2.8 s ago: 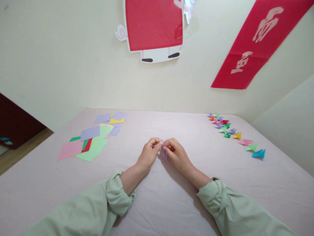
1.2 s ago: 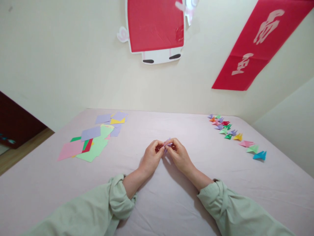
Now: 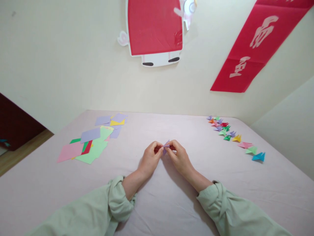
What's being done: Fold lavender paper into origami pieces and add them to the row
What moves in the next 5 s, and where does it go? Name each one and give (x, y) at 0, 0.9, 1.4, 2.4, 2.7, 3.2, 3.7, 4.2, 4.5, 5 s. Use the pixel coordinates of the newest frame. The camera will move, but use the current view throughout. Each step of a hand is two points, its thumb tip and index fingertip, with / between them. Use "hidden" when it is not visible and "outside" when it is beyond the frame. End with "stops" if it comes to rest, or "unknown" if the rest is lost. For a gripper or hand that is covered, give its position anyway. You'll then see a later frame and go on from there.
left hand: (164, 148)/(164, 150) (162, 145)/(161, 148) (162, 145)/(160, 144) (163, 146)/(163, 148) (164, 147)/(164, 149) (167, 148)/(165, 151) (165, 148)/(163, 150) (165, 148)/(166, 152) stops

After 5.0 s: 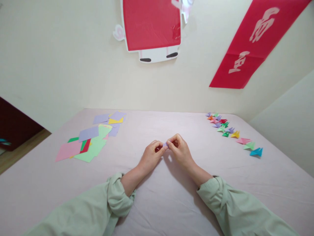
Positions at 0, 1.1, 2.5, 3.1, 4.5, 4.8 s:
folded lavender paper: (165, 145) (166, 143) (169, 148) (167, 150) (167, 149) (166, 152)
left hand: (167, 146)/(166, 151) (165, 145)/(165, 150) (166, 157)/(170, 151) (161, 164)/(167, 158) (164, 149)/(172, 149) (164, 150)/(172, 149)
right hand: (168, 142)/(170, 143) (169, 140)/(171, 144) (172, 156)/(168, 147) (171, 161)/(168, 147) (168, 170)/(166, 154) (166, 171)/(162, 158)

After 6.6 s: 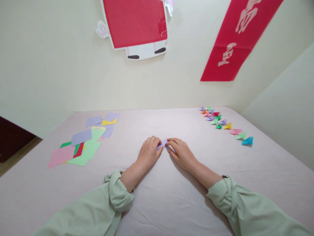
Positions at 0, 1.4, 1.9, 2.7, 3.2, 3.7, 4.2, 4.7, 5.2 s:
left hand: (162, 147)/(161, 146) (158, 143)/(160, 145) (158, 144)/(160, 145) (158, 143)/(159, 144) (158, 144)/(160, 144) (157, 151)/(158, 144) (159, 145)/(161, 144) (159, 143)/(161, 142) (157, 139)/(160, 142)

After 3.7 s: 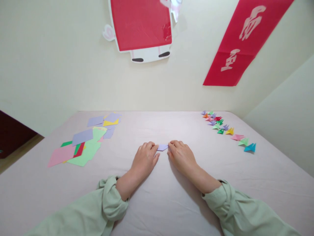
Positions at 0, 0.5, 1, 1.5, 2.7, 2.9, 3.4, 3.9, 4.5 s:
left hand: (158, 154)/(160, 147) (160, 149)/(163, 148) (160, 146)/(163, 145) (158, 143)/(162, 146) (160, 143)/(158, 150) (160, 144)/(159, 150) (161, 144)/(159, 150) (162, 146)/(162, 150) (160, 146)/(160, 144)
right hand: (170, 151)/(169, 148) (170, 147)/(166, 142) (170, 143)/(167, 143) (171, 146)/(166, 144) (169, 148)/(165, 145) (166, 147)/(165, 146) stops

